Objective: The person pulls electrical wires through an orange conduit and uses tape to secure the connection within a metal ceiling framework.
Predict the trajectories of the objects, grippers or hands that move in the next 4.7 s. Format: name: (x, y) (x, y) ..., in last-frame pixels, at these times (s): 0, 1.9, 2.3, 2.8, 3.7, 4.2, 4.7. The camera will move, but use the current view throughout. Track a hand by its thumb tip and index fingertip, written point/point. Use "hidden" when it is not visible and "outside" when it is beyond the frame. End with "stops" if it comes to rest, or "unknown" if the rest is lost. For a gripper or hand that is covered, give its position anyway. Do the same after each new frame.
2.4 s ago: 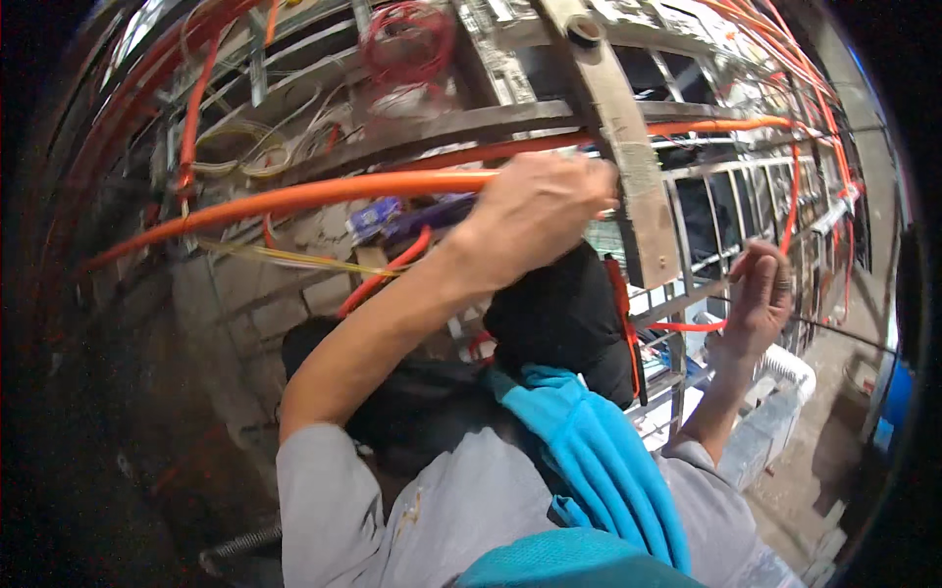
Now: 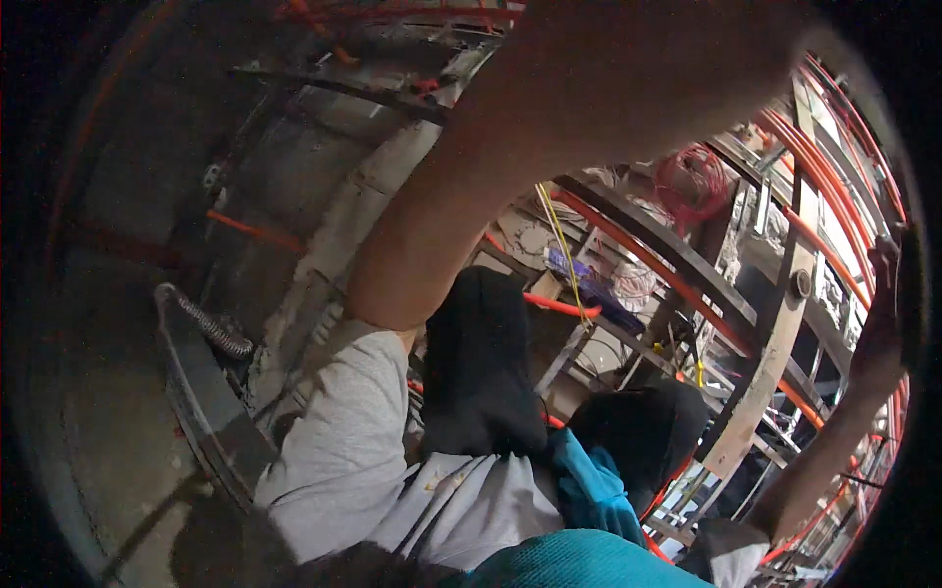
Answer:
orange conduit pipe with flared end: hidden (367, 144) (361, 130) (386, 143) (396, 144) (394, 136) (395, 133)
left hand: (849, 122)/(779, 68) (312, 93)/(319, 98) (331, 101)/(341, 108) (352, 108)/(360, 119) (354, 111)/(353, 114) (361, 106)/(365, 108) (361, 112)/(366, 115)

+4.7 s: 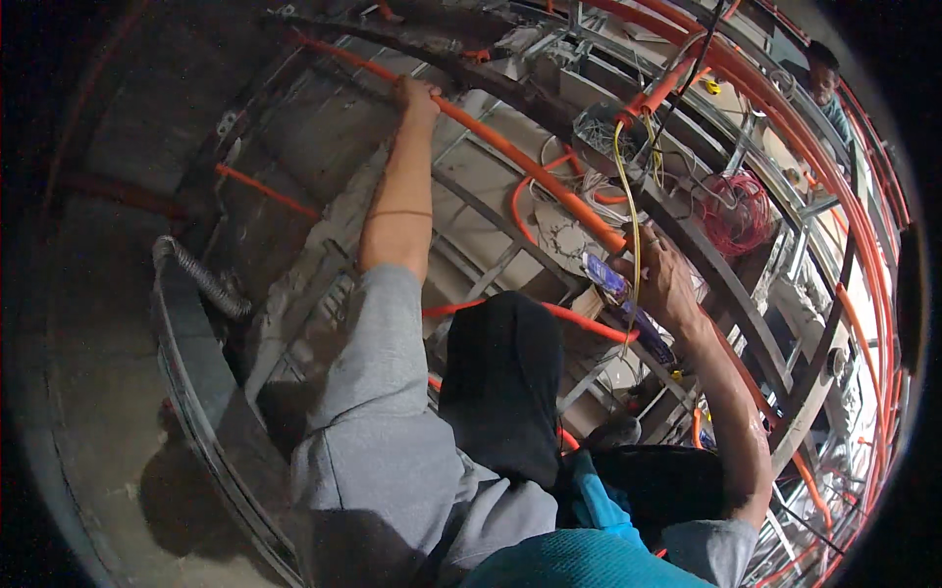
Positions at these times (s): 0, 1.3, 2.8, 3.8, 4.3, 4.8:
orange conduit pipe with flared end: (439, 103) (455, 117) (489, 134) (486, 129) (480, 135) (486, 138)
left hand: (403, 74)/(409, 78) (390, 78)/(395, 75) (467, 96)/(466, 97) (443, 106)/(438, 107) (449, 115)/(448, 119) (447, 102)/(442, 107)
right hand: (620, 264)/(631, 230) (638, 247)/(631, 232) (614, 240)/(612, 226) (613, 240)/(612, 223) (710, 275)/(710, 271) (703, 320)/(700, 304)

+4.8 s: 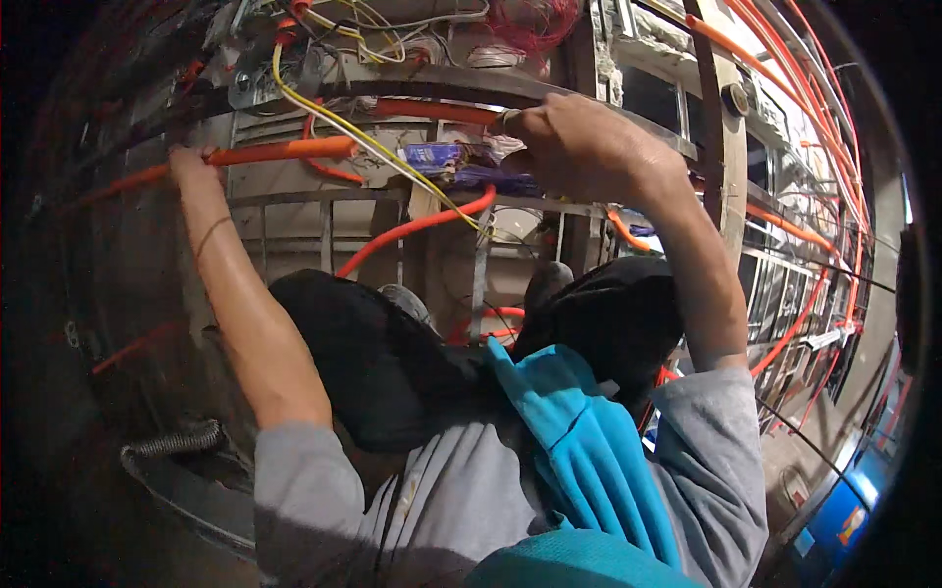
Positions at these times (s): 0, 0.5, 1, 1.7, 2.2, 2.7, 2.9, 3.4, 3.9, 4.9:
orange conduit pipe with flared end: (206, 159) (174, 160) (142, 178) (132, 147) (160, 118) (168, 117) (158, 123) stops
left hand: (180, 142)/(181, 149) (176, 145)/(179, 144) (146, 159)/(153, 157) (143, 122)/(147, 124) (170, 98)/(171, 108) (175, 95)/(187, 111) (167, 100)/(180, 113) (139, 104)/(154, 112) (360, 320)/(488, 34) (539, 271)/(539, 228)
right hand: (530, 152)/(517, 135) (497, 181)/(495, 159) (484, 200)/(500, 177) (468, 192)/(480, 186) (467, 204)/(475, 194) (455, 211)/(461, 195) (443, 197)/(451, 179) (477, 129)/(488, 125) (532, 62)/(538, 53) (536, 39)/(535, 38)

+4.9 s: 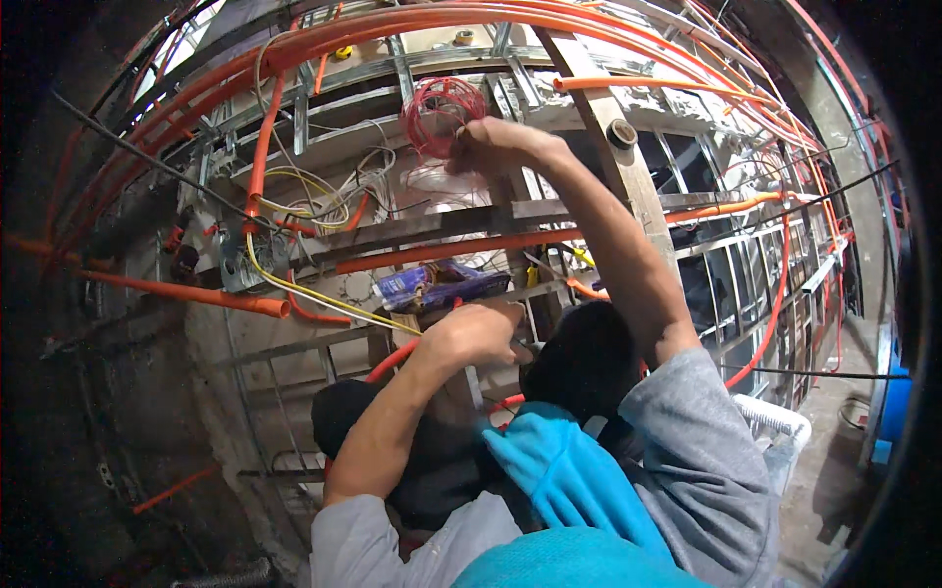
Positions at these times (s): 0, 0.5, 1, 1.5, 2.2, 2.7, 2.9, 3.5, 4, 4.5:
left hand: (515, 359)/(506, 323) (501, 365)/(492, 337) (505, 355)/(499, 336) (512, 355)/(503, 335) (499, 357)/(494, 349) (491, 361)/(487, 357) (492, 361)/(488, 358) (493, 359)/(490, 357) stops
right hand: (455, 162)/(456, 159) (450, 119)/(467, 126) (483, 125)/(499, 132) (493, 122)/(503, 130) (477, 123)/(485, 131) (458, 118)/(466, 126) (456, 119)/(464, 127) (452, 126)/(459, 133) stops

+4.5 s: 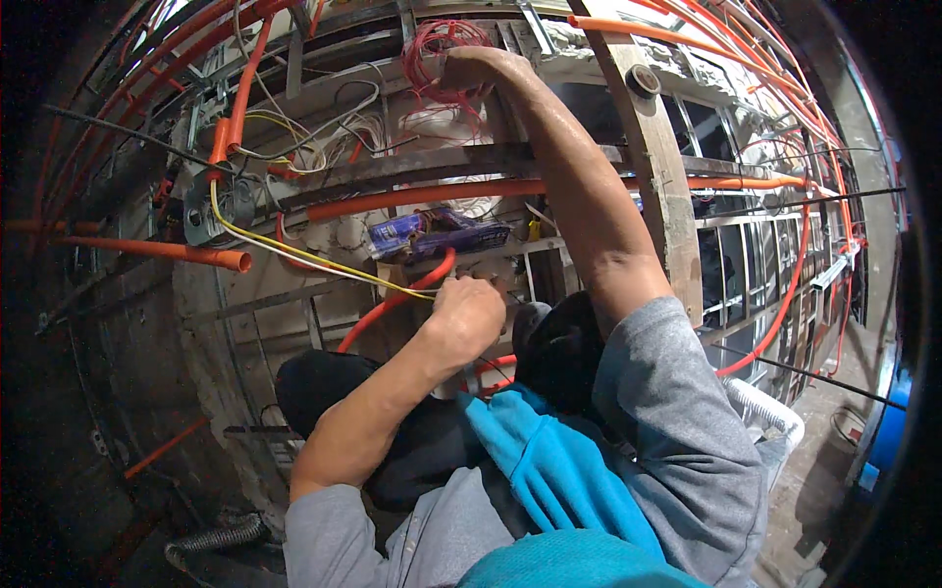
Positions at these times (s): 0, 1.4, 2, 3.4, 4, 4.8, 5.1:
left hand: (486, 318)/(481, 317) (477, 310)/(478, 301) (484, 317)/(474, 282) (493, 320)/(480, 289) stops
right hand: (441, 66)/(446, 73) (408, 87)/(418, 90) (402, 94)/(406, 85) (389, 97)/(394, 90) (386, 97)/(393, 89) stops

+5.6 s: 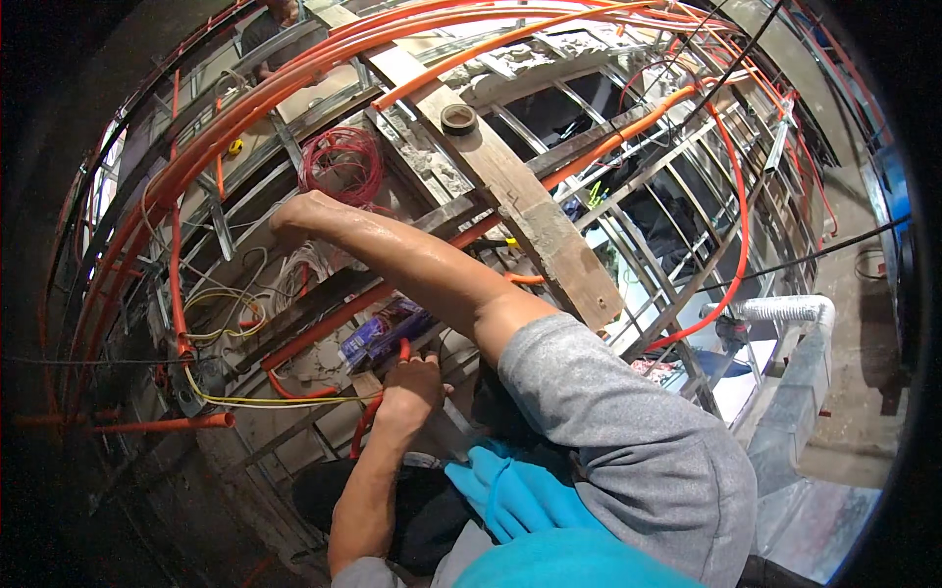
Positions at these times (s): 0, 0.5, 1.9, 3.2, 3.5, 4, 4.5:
small metal can with yellow label: (335, 81) (335, 81) (321, 93) (318, 115) (280, 127) (229, 225) (208, 368)
left hand: (451, 391)/(427, 369) (463, 383)/(439, 360) (438, 387)/(431, 359) (426, 390)/(423, 388) (403, 367)/(390, 355) (378, 363)/(350, 351) (337, 426)/(315, 422)
right hand: (282, 246)/(291, 237) (273, 168)/(288, 158) (319, 104)/(318, 101) (331, 93)/(315, 114) (317, 89)/(285, 114) (294, 109)/(256, 149) (267, 236)/(241, 265)

